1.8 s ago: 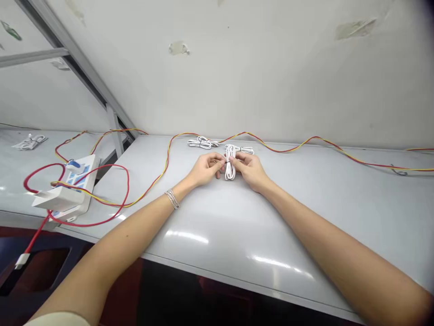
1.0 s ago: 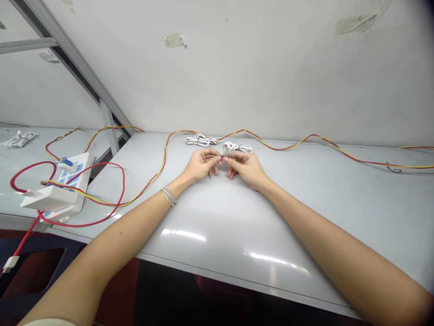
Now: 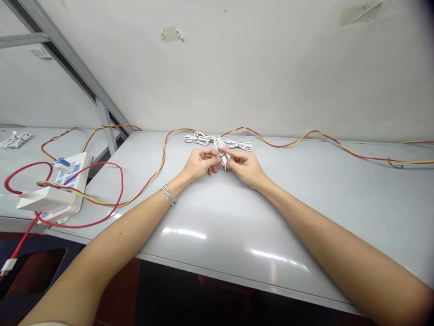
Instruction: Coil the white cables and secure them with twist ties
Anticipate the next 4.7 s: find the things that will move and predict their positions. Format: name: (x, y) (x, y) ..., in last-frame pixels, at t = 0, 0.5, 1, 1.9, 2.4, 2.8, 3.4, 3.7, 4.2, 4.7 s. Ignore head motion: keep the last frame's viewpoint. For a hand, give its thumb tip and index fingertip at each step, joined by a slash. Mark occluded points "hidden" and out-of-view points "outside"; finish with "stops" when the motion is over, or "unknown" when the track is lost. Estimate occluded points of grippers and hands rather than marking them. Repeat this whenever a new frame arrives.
black twist tie: (221, 156) (218, 152) (219, 156) (221, 155) (203, 143) hidden hidden hidden hidden hidden
left hand: (224, 161)/(220, 161) (219, 155)/(218, 158) (223, 157)/(219, 158) (219, 160)/(221, 160) (206, 142)/(203, 146) (211, 148)/(208, 147) (227, 158)/(222, 156) (226, 155)/(222, 151) (227, 156)/(224, 152) (226, 154)/(228, 150)
right hand: (229, 163)/(218, 151) (227, 166)/(216, 148) (221, 158)/(218, 157) (223, 153)/(237, 170) (218, 166)/(227, 173) (222, 156)/(223, 161) (223, 156)/(223, 153) (224, 156)/(222, 156) (223, 155)/(219, 152) (224, 158)/(219, 166)

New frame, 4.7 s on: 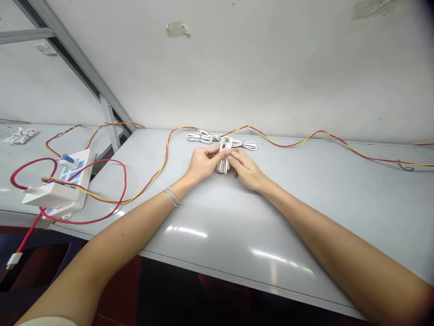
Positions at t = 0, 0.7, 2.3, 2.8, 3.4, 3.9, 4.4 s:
left hand: (230, 152)/(231, 149) (229, 149)/(224, 151) (234, 155)/(232, 158) (234, 156)/(232, 159) (231, 154)/(229, 151) (230, 152)/(228, 143) (229, 154)/(235, 146)
right hand: (227, 156)/(222, 164) (230, 161)/(226, 147) unknown

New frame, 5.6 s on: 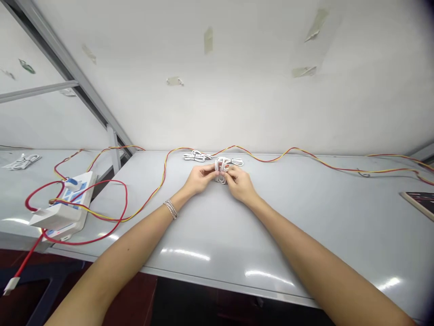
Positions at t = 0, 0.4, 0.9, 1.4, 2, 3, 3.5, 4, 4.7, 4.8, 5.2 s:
white coiled cable: (221, 170) (221, 170) (223, 172) (222, 177) (228, 181) (204, 158) (210, 162) (212, 163) (224, 169) stops
black twist tie: hidden hidden hidden (210, 170) (210, 170) (210, 170) (213, 174) (217, 175) (222, 176) (221, 175) (219, 173)
left hand: (223, 174)/(226, 167) (224, 177)/(225, 176) (222, 174)/(228, 179) (222, 178)/(221, 185) (226, 187)/(218, 195) (204, 162)/(207, 168) (209, 165)/(209, 171) (210, 167)/(210, 173) (220, 172)/(223, 160) (219, 172)/(220, 159) (222, 175)/(224, 160)
right hand: (222, 173)/(227, 183) (222, 176)/(223, 183) (219, 175)/(221, 171) (217, 182)/(221, 175) (222, 172)/(230, 182) (220, 178)/(214, 171) (218, 179)/(213, 169) (220, 178)/(218, 179) (218, 177)/(220, 182) (219, 176)/(221, 183) (218, 176)/(223, 186)

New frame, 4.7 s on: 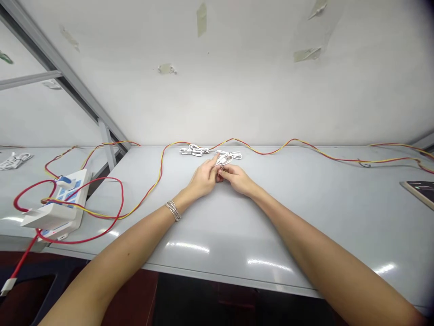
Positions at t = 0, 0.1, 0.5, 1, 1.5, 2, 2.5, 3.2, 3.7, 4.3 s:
white coiled cable: (222, 162) (221, 162) (221, 162) (221, 162) (223, 161) (222, 164) (224, 167) (214, 172) (214, 171) (219, 174)
black twist tie: (219, 169) (218, 169) (216, 166) (213, 163) (213, 159) (214, 161) (216, 164) (217, 169) stops
left hand: (218, 165)/(221, 153) (217, 165)/(218, 152) (219, 168)/(221, 153) (220, 163)/(219, 174) (218, 162)/(217, 175) (218, 162)/(216, 175) (220, 165)/(211, 171) (220, 171)/(215, 171) (220, 169)/(214, 169) (216, 171)/(222, 173)

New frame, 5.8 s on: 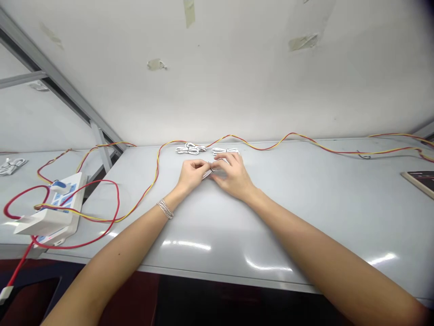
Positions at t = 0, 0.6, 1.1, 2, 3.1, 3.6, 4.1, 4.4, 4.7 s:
white coiled cable: (210, 170) (208, 168) (207, 168) (210, 162) (218, 166) (217, 168) (217, 167) (216, 168) (214, 166)
right hand: (214, 174)/(212, 168) (215, 167)/(213, 169) (214, 168)/(211, 172) (216, 167)/(213, 162) (218, 165)/(219, 153) (217, 168)/(216, 153) (219, 165)/(218, 148) (219, 164)/(214, 161) (214, 170)/(214, 161)

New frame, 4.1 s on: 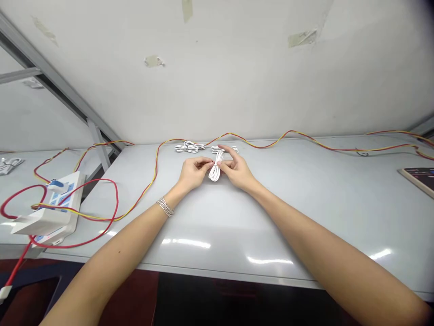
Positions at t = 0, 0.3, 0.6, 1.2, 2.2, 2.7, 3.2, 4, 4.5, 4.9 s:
white coiled cable: (216, 165) (215, 166) (213, 164) (216, 164) (218, 164) (218, 164) (219, 163) (216, 162) (217, 162) (203, 153)
black twist tie: (216, 164) (215, 163) (215, 163) (214, 162) (216, 162) (216, 163) (218, 163) (213, 162) (214, 160) (201, 153)
left hand: (214, 163)/(215, 163) (213, 162)/(213, 162) (211, 160)/(212, 162) (211, 160)/(212, 163) (212, 162)/(214, 162) (213, 163)/(212, 163) (212, 163)/(214, 163) (213, 157)/(210, 167) (215, 161)/(213, 163) (199, 159)/(198, 154)
right hand: (217, 162)/(217, 146) (218, 162)/(213, 159) (213, 167)/(213, 159) (214, 160)/(220, 176) (216, 158)/(220, 175) (216, 158)/(220, 176) (216, 158)/(223, 176) (214, 161)/(219, 172) (214, 160)/(217, 171) (223, 161)/(221, 150)

